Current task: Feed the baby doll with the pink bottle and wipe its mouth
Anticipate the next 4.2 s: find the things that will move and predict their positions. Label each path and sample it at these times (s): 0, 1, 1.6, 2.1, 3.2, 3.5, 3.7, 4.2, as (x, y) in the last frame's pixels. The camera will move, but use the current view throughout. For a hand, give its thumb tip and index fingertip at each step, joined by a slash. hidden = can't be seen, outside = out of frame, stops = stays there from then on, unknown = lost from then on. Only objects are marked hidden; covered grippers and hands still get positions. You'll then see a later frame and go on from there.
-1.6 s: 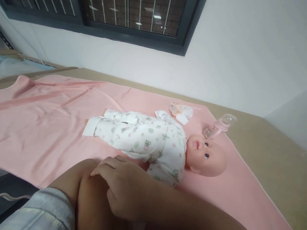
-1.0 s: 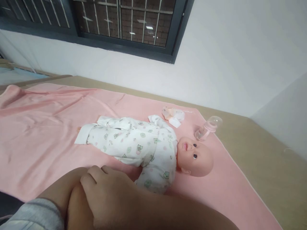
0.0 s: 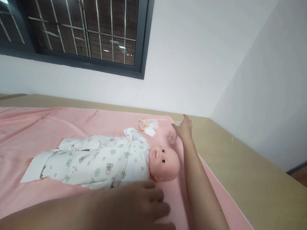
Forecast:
pink baby bottle: (173, 136) (159, 122) (129, 125) (104, 119) (100, 124) stops
clear bottle cap: (178, 125) (175, 111) (149, 113) (173, 124) (169, 137) stops
left hand: outside/(162, 229) (142, 146)/(145, 141) (131, 133)/(132, 108) (106, 122)/(103, 112) (101, 129)/(96, 116) (99, 120)/(86, 104) (128, 115)/(123, 102) (171, 147)/(166, 146)
right hand: (174, 125)/(184, 115) (167, 116)/(177, 105) (135, 124)/(148, 101) (167, 127)/(173, 121) (178, 132)/(181, 130) (181, 134)/(184, 132) (180, 135)/(184, 132) (181, 135)/(181, 132)

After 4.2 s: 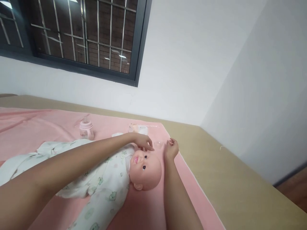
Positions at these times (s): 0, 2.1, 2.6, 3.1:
pink baby bottle: (86, 130) (86, 130) (86, 130) (87, 123)
baby doll in white pajamas: (97, 176) (87, 171) (86, 169) (85, 167)
left hand: (155, 153)/(151, 152) (147, 122)/(151, 132) (84, 125)/(82, 116) (91, 125)/(90, 119)
right hand: (169, 142)/(170, 139) (133, 144)/(131, 147) unknown

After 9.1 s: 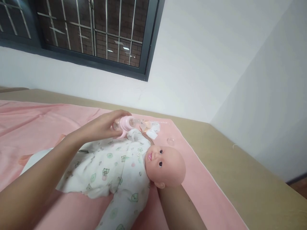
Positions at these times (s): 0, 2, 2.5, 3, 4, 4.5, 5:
pink baby bottle: (124, 125) (103, 126) stops
baby doll in white pajamas: (110, 167) (135, 173) (135, 178) (134, 178) (117, 174) stops
folded white wipe: (152, 134) (152, 134) (152, 134) (152, 134) (152, 133) (145, 136) (149, 150)
left hand: (123, 131)/(131, 118) (174, 144)/(168, 153) (178, 150)/(169, 155) (181, 159)/(173, 164) (148, 132)/(148, 129) (150, 142)/(148, 137) (154, 154)/(146, 155)

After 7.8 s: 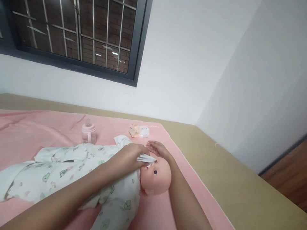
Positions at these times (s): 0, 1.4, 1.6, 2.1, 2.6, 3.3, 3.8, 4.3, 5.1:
folded white wipe: (146, 159) (142, 162) (141, 161) (141, 158) (143, 156) (147, 159) (147, 156) (143, 153) (142, 160)
left hand: (146, 161)/(147, 166) (142, 166)/(143, 169) (140, 164)/(144, 169) (141, 160)/(145, 163) (143, 157)/(144, 161) (145, 161)/(146, 165) (144, 159)/(148, 163) (143, 156)/(146, 159) (143, 162)/(142, 166)

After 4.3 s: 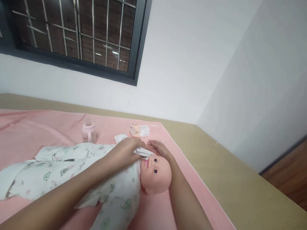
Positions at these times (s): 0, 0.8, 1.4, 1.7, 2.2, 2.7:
folded white wipe: (143, 152) (142, 159) (143, 156) (145, 156) (147, 159) (148, 157)
left hand: (143, 156)/(146, 158) (143, 161)/(142, 165) (140, 158)/(145, 160) (144, 158)/(146, 160) (144, 161)/(149, 164) (143, 160)/(150, 165)

